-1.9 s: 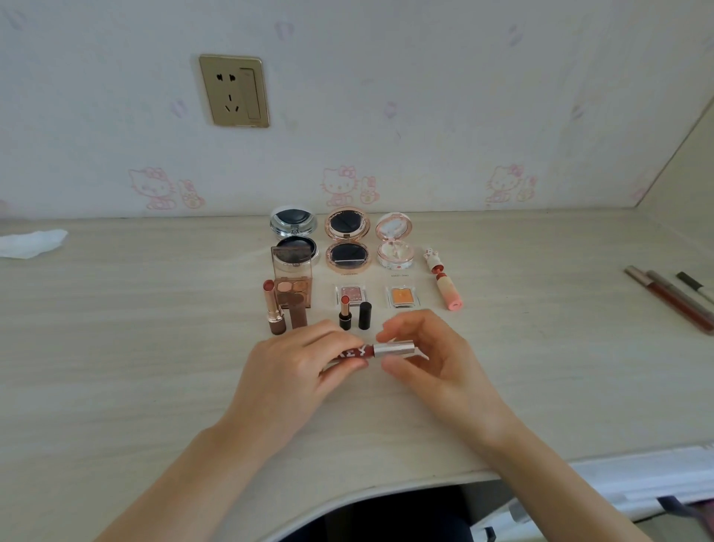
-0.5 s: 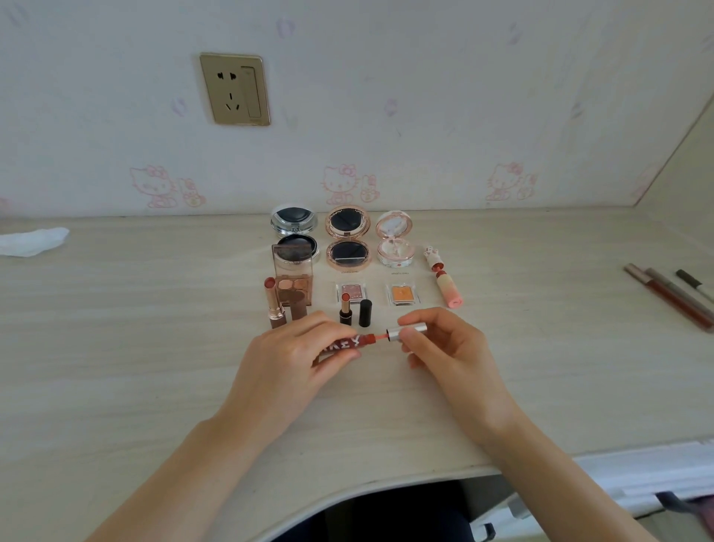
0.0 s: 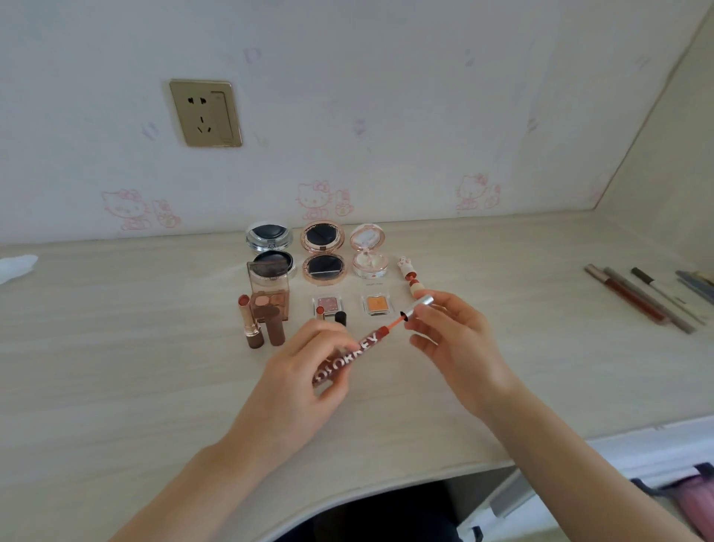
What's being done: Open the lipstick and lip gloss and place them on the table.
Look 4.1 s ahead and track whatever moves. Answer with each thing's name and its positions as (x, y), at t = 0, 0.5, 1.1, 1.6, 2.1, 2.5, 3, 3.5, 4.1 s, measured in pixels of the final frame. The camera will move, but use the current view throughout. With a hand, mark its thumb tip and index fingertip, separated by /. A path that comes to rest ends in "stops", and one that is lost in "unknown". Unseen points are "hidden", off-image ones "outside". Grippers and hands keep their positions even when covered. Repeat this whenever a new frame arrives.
red lip gloss with silver cap: (361, 348) (455, 323) (451, 284) (434, 281) stops
left hand: (346, 366)/(358, 349) (460, 382)/(471, 355) (470, 328)/(475, 314) (453, 321)/(456, 309) (451, 321)/(458, 304) (466, 318)/(472, 297) (565, 314)/(568, 294) (592, 280)/(603, 250) (596, 272)/(595, 272)
right hand: (415, 307)/(410, 296) (448, 261)/(442, 263) (434, 252)/(432, 258) (411, 254)/(415, 256) (419, 251)/(427, 253) (485, 272)/(480, 265) (620, 320)/(609, 308) (655, 297)/(646, 289) (654, 297)/(649, 290)

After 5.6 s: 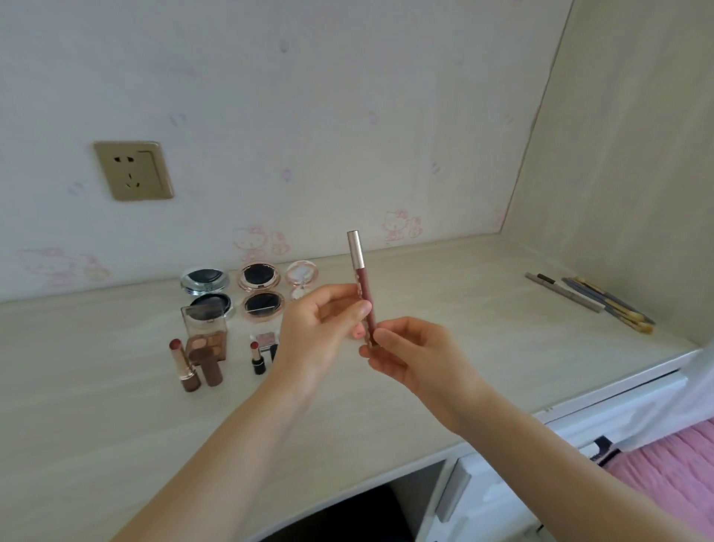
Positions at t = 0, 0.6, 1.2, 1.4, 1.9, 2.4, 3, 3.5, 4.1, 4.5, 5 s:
brown lip gloss with rose-gold cap: (363, 288) (279, 362) (265, 387) (267, 386) (266, 391) (260, 387) (262, 389) (262, 389) (263, 387) (264, 386) (267, 383)
left hand: (366, 303)/(365, 290) (267, 379)/(274, 358) (233, 404)/(236, 381) (231, 403)/(233, 382) (236, 403)/(245, 391) (230, 399)/(239, 385) (232, 400)/(242, 387) (231, 400)/(240, 386) (232, 401)/(241, 386) (233, 401)/(241, 386) (240, 412)/(247, 382)
right hand: (377, 332)/(370, 334) (337, 320)/(314, 335) (304, 360)/(289, 382) (303, 356)/(303, 387) (304, 372)/(294, 379) (308, 364)/(297, 376) (302, 390)/(295, 378) (310, 383)/(298, 378) (302, 382)/(296, 364) (306, 375)/(302, 366) (326, 353)/(328, 332)

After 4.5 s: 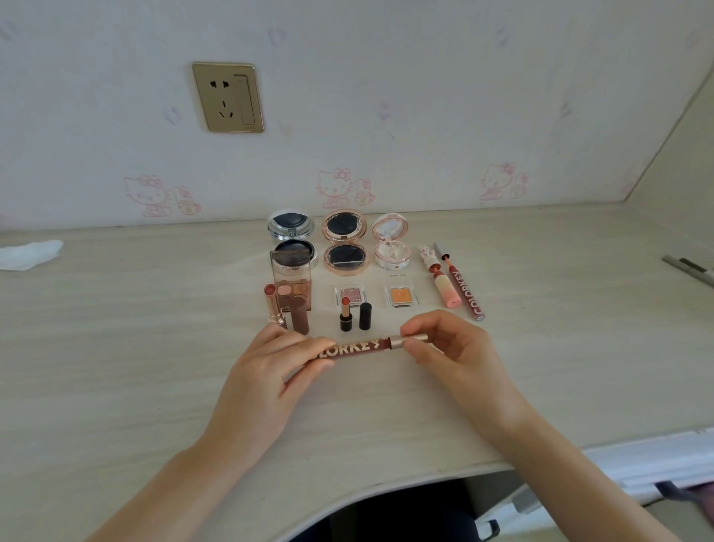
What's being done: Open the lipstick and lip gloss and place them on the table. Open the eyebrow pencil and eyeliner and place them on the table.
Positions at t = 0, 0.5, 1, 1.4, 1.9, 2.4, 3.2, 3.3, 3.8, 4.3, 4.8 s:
brown lip gloss with rose-gold cap: (360, 346) (366, 345) (420, 337) (501, 317) (519, 296) (488, 276) (474, 270) (479, 276) stops
gray eyebrow pencil: (691, 270) (691, 270) (691, 270) (691, 270) (691, 270) (691, 270) (691, 270) (691, 270) (691, 270) (691, 270) outside
left hand: (331, 359)/(336, 343) (339, 372)/(345, 341) (410, 389)/(417, 337) (497, 385)/(504, 336) (542, 348)/(534, 325) (512, 330)/(509, 317) (500, 313)/(499, 303) (501, 318)/(502, 303) (558, 313)/(562, 308) (669, 302)/(668, 303) (681, 268)/(686, 249)
right hand: (404, 342)/(402, 332) (434, 323)/(436, 299) (467, 285)/(463, 275) (510, 256)/(506, 246) (499, 257)/(496, 252) (468, 244)/(468, 240) (458, 239)/(456, 238) (468, 235)/(464, 236) (583, 282)/(573, 271) outside outside

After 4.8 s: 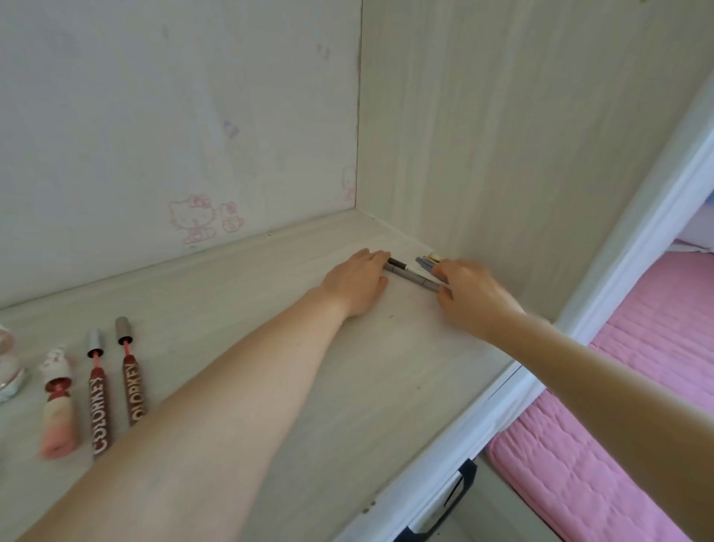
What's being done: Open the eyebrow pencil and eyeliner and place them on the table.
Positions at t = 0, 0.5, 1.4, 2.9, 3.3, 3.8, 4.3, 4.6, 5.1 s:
gray eyebrow pencil: (416, 278) (404, 288) (254, 340) outside outside outside outside outside outside
left hand: (382, 273)/(385, 251) (373, 273)/(377, 275) (181, 321)/(174, 317) outside outside outside outside outside outside
right hand: (446, 284)/(436, 270) (432, 288)/(435, 286) (299, 370)/(290, 365) outside outside outside outside outside outside

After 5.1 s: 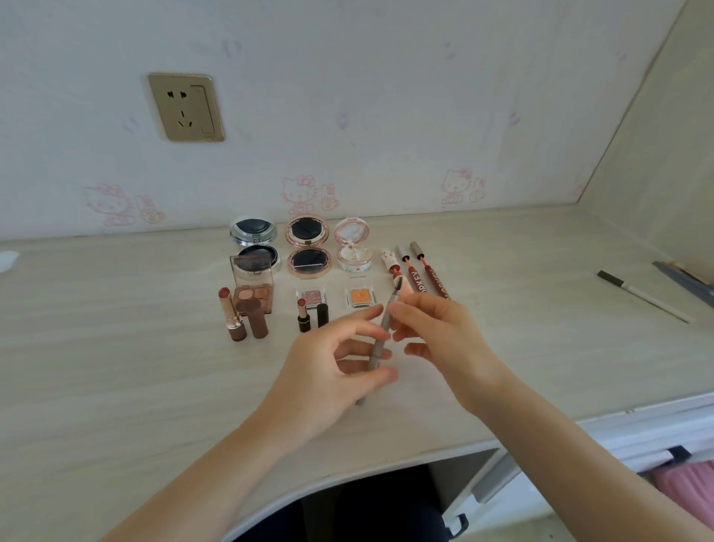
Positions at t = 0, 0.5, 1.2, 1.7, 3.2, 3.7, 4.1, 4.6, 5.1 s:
gray eyebrow pencil: (380, 340) (440, 310) (470, 278) (455, 274) (448, 276) stops
white eyeliner pen: (650, 301) (650, 301) (650, 301) (650, 301) (650, 301) (650, 301) (650, 301) (641, 299) (606, 281)
dark eyeliner cap: (610, 278) (610, 278) (610, 278) (610, 278) (610, 278) (610, 278) (610, 278) (608, 286) (566, 271)
left hand: (399, 376)/(393, 341) (455, 373)/(455, 357) (505, 320)/(495, 313) (492, 332)/(483, 322) (481, 293)/(469, 290) (542, 283)/(534, 279) (599, 280)/(605, 258) (599, 277)/(602, 282) (564, 268)/(569, 269)
right hand: (389, 304)/(383, 313) (469, 275)/(447, 283) (495, 280)/(472, 263) (482, 288)/(466, 272) (469, 263)/(463, 248) (589, 282)/(576, 264) (671, 299)/(659, 284) (664, 298)/(659, 300) (631, 295)/(623, 289)

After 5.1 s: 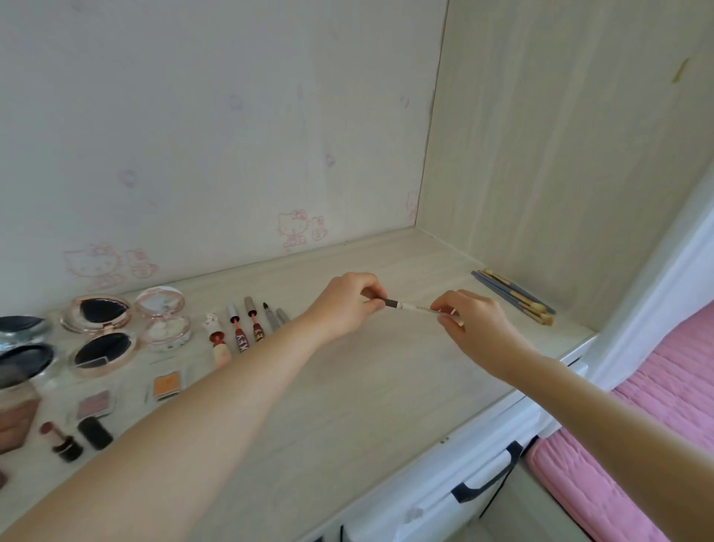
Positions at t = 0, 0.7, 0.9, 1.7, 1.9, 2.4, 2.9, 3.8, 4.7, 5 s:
white eyeliner pen: (417, 307) (242, 359) (202, 381) (66, 461) (89, 486) (93, 491) hidden hidden (86, 446) (197, 365)
dark eyeliner cap: (388, 302) (221, 319) (187, 323) (149, 397) (184, 435) (166, 459) (135, 493) (135, 495) (246, 387) (299, 347)
left hand: (382, 302)/(386, 302) (211, 327)/(218, 315) (182, 340)/(194, 330) (113, 448)/(120, 428) (127, 472)/(141, 450) (98, 504)/(108, 487) (93, 514)/(105, 511) (84, 541)/(105, 479) (122, 437)/(125, 435) (217, 376)/(237, 369)
right hand: (440, 316)/(434, 311) (295, 384)/(292, 380) (252, 402)/(251, 400) (173, 458)/(144, 452) (205, 458)/(160, 427) (169, 464)/(140, 462) (136, 492)/(130, 477) (143, 487)/(138, 473) (239, 400)/(231, 382) (295, 356)/(284, 336)

